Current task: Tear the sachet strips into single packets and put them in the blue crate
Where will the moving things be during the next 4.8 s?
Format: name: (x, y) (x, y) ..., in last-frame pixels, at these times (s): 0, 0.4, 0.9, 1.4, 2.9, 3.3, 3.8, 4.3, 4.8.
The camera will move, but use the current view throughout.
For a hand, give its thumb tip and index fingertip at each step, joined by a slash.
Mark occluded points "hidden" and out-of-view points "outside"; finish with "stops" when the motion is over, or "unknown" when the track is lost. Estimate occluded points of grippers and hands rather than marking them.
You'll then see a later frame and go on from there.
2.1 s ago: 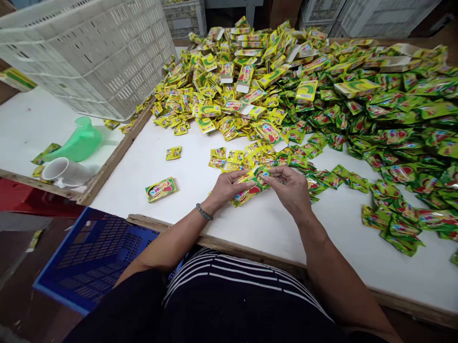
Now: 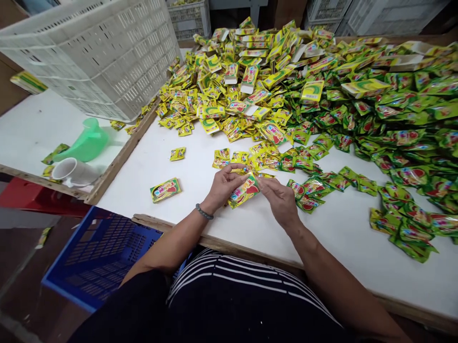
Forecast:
small yellow-green printed box: (243, 191) (205, 196) (176, 196) stops
small yellow-green printed box: (274, 134) (274, 134) (274, 134) (274, 134) (258, 175) (261, 177) (260, 174) (264, 178) (263, 178)
green and yellow sachets: hidden hidden (289, 182) (269, 177) (285, 173) (286, 173) (292, 174) (298, 173) (285, 176)
left hand: (253, 178)/(248, 169) (222, 188)/(219, 178) (238, 192)/(228, 188) (269, 178)/(259, 173) (255, 183)/(257, 165) (260, 183)/(259, 166) (255, 181)/(259, 163) (258, 186)/(265, 167) (262, 189)/(265, 171)
right hand: (258, 184)/(251, 177) (264, 183)/(262, 172) (275, 182)/(285, 183) (269, 174)/(270, 174) (281, 173)/(280, 169) (283, 173)/(284, 165) (289, 176)/(288, 171) (294, 174)/(293, 169) (279, 177)/(282, 170)

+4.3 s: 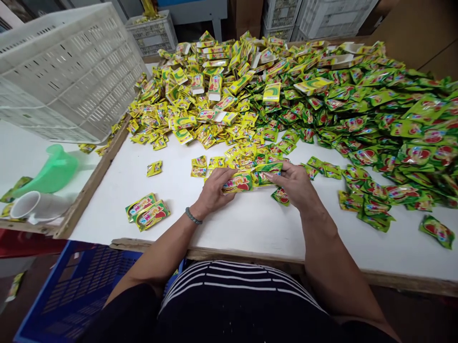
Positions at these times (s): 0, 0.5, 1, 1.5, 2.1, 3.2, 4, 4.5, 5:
small yellow-green printed box: (238, 182) (236, 183) (232, 187) (232, 189) (232, 187) (233, 193) (169, 216) stops
green and yellow sachets: (267, 172) (258, 177) (245, 175) hidden hidden hidden hidden hidden hidden
green and yellow sachets: hidden hidden hidden hidden hidden hidden (243, 182) (264, 176) (251, 176)
left hand: (235, 191)/(238, 172) (239, 192)/(239, 175) (244, 187)/(239, 180) (244, 187)/(235, 180) (237, 180)/(231, 172) (240, 183)/(231, 173) (205, 189)/(205, 187) (261, 160)/(256, 157) (249, 172)/(240, 168)
right hand: (263, 174)/(263, 169) (252, 179)/(254, 172) (247, 175)/(246, 177) (242, 177)/(240, 180) (240, 178)/(239, 168) (245, 182)/(241, 180) (245, 183)/(245, 173) (260, 171)/(261, 172) (252, 170)/(254, 171)

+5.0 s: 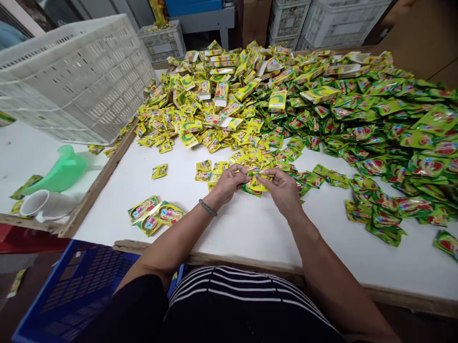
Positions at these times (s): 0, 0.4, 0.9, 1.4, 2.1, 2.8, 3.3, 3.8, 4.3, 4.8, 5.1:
small yellow-green printed box: (190, 140) (190, 140) (190, 140) (190, 140) (236, 166) (251, 189) (248, 194) (248, 193) (243, 191) (243, 195) (242, 199)
green and yellow sachets: (256, 182) (249, 192) (250, 195) (254, 188) (273, 176) (276, 178) (269, 187) hidden hidden hidden hidden
left hand: (255, 178)/(246, 173) (254, 185)/(245, 178) (156, 116)/(150, 117) (188, 132)/(182, 125) (227, 164)/(241, 160) (253, 185)/(247, 184) (251, 189)/(248, 189) (256, 192)/(251, 187) (248, 182)/(245, 181) (250, 186)/(243, 178) (247, 185)/(236, 180)
right hand: (258, 176)/(260, 177) (247, 190)/(249, 181) (248, 194)/(252, 191) (251, 186)/(257, 185) (269, 172)/(272, 170) (272, 174)/(274, 173) (263, 184)/(264, 183) (261, 180)/(261, 176) (253, 183)/(253, 177) (253, 182)/(251, 183) (251, 186)/(244, 185)

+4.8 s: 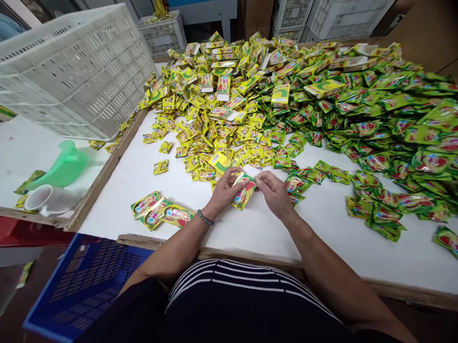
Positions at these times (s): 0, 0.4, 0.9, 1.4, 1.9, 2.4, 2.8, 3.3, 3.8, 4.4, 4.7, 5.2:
small yellow-green printed box: (243, 191) (243, 195) (245, 197) (236, 195) (170, 182) stops
small yellow-green printed box: (221, 163) (221, 163) (221, 163) (221, 163) (221, 163) (234, 185) (236, 200) (238, 198) (232, 198) (227, 197) (228, 199) (232, 197)
small yellow sachet: hidden hidden hidden hidden (251, 176) (264, 174) (246, 185) (252, 183) (246, 179) (242, 178) hidden hidden
green sachet: hidden hidden hidden hidden hidden hidden hidden hidden (269, 170) (272, 168) (254, 176) (252, 180)
left hand: (251, 182)/(244, 174) (248, 180)/(237, 176) (250, 184)/(242, 177) (243, 177)/(236, 172) (205, 185)/(218, 166) (243, 185)/(235, 181) (247, 194)/(244, 188) (249, 190)/(245, 186) (244, 187)/(236, 180) (238, 185)/(232, 179) (240, 187)/(234, 180) (244, 190)/(237, 180)
right hand: (254, 178)/(252, 178) (251, 181)/(244, 180) (253, 184)/(250, 180) (246, 185)/(240, 177) (252, 182)/(249, 175) (263, 172)/(263, 168) (250, 186)/(245, 185) (269, 168)/(268, 152) (271, 169)/(271, 166) (269, 169)/(268, 165) (258, 173)/(261, 169) (252, 180)/(257, 178)

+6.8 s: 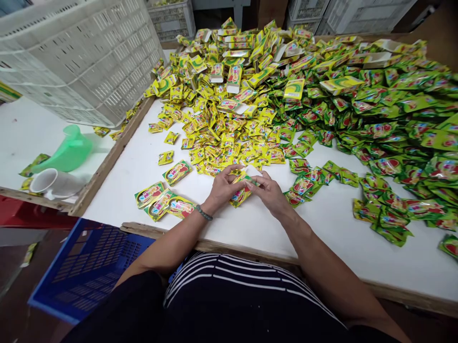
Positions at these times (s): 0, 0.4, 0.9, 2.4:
small yellow-green printed box: (241, 191) (239, 188) (238, 192) (208, 195)
left hand: (252, 181)/(244, 170) (247, 174)/(242, 167) (247, 178)/(238, 170) (224, 185)/(219, 175)
right hand: (246, 182)/(245, 180) (246, 181)/(249, 170) (250, 181)/(249, 174) (247, 190)/(247, 176)

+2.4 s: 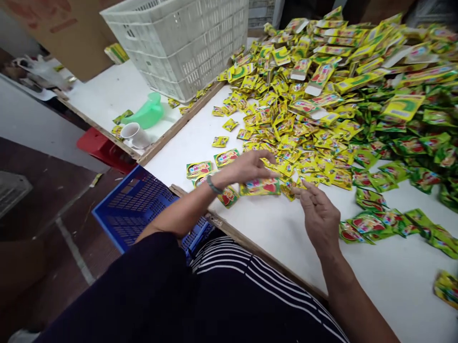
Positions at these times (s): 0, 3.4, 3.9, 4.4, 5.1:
right hand: (300, 197)/(302, 183) (409, 258)/(436, 266) (401, 264)/(414, 269) (404, 275)/(403, 276) (388, 284)/(388, 278)

